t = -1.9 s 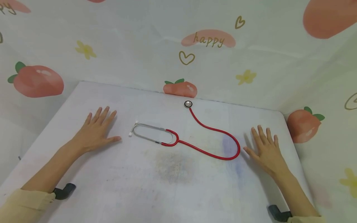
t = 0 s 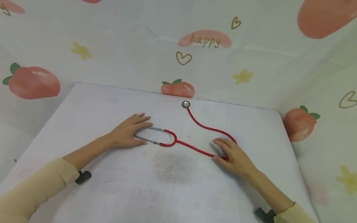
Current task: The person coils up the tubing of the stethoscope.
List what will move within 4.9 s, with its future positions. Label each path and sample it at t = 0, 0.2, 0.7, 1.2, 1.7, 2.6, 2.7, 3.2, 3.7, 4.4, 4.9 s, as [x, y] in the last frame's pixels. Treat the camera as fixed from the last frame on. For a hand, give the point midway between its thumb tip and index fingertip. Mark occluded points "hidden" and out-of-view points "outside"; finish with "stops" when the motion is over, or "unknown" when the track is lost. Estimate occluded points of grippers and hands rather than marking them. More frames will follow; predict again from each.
red stethoscope: [185, 143] [185, 143] [185, 143] [184, 143] [186, 138] [188, 136] [188, 136] [190, 139] [192, 138] [188, 137] [184, 138]
left hand: [146, 134] [147, 135] [147, 135] [147, 134] [147, 132] [150, 130] [151, 130] [155, 133] [161, 136] [170, 139] [171, 139]
right hand: [213, 151] [210, 152] [207, 154] [207, 156] [209, 151] [213, 138] [213, 136] [209, 128] [204, 124] [191, 123] [183, 125]

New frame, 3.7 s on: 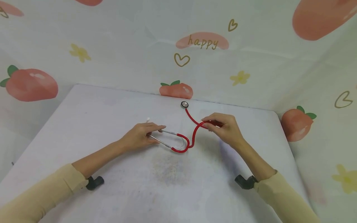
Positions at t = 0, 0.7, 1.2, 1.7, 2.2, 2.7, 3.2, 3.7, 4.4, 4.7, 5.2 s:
red stethoscope: [191, 139] [187, 137] [183, 139] [179, 140] [177, 142] [177, 138] [177, 139] [179, 127] [177, 121] [173, 119] [166, 112]
left hand: [160, 137] [168, 139] [170, 140] [171, 144] [170, 145] [168, 142] [170, 143] [166, 131] [163, 122] [160, 120] [152, 111]
right hand: [202, 125] [190, 124] [182, 126] [177, 130] [181, 130] [194, 121] [190, 123] [193, 119] [189, 127] [186, 131] [188, 131]

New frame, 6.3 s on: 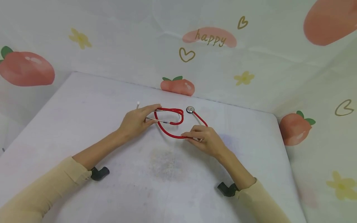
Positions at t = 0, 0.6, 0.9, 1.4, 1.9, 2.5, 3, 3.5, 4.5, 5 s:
red stethoscope: [168, 120] [169, 121] [170, 121] [172, 123] [175, 125] [177, 125] [177, 126] [177, 127] [175, 121] [175, 118]
left hand: [156, 114] [158, 118] [158, 118] [159, 121] [163, 126] [166, 127] [169, 130] [167, 130] [162, 124] [161, 121]
right hand: [183, 141] [185, 137] [187, 133] [186, 125] [188, 112] [185, 103] [181, 99] [178, 100] [189, 98] [201, 93]

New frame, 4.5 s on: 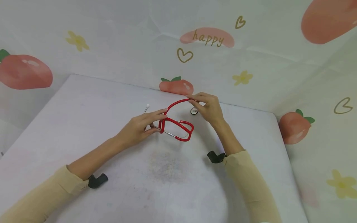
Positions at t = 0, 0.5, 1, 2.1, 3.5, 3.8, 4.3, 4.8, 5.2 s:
red stethoscope: [173, 122] [174, 119] [174, 117] [174, 110] [174, 116] stops
left hand: [161, 126] [160, 122] [160, 121] [161, 110] [160, 112] [162, 113] [164, 115] stops
right hand: [187, 99] [199, 93] [199, 102] [191, 119] [183, 136] [183, 136] [181, 136] [180, 133] [179, 136]

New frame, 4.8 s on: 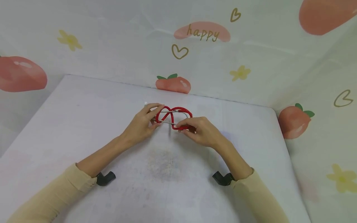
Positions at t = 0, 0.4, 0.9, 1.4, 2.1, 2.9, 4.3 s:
red stethoscope: [172, 116] [171, 116] [173, 117] [174, 122] [177, 124] stops
left hand: [160, 116] [159, 115] [161, 118] [164, 123] [167, 125] [170, 127] [170, 128]
right hand: [177, 132] [175, 134] [176, 130] [177, 122] [180, 112] [181, 111] [183, 110]

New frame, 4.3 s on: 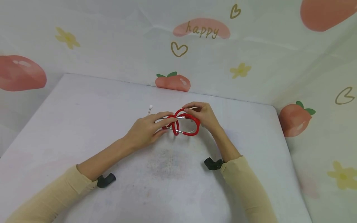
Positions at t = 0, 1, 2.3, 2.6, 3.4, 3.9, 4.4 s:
red stethoscope: [177, 123] [168, 103] [164, 101] [163, 102] [166, 107] [169, 110] [169, 110]
left hand: [170, 127] [156, 106] [152, 102] [153, 105] [157, 109] [160, 113] [161, 114]
right hand: [182, 109] [183, 115] [180, 120] [178, 125] [178, 120] [181, 108] [184, 103]

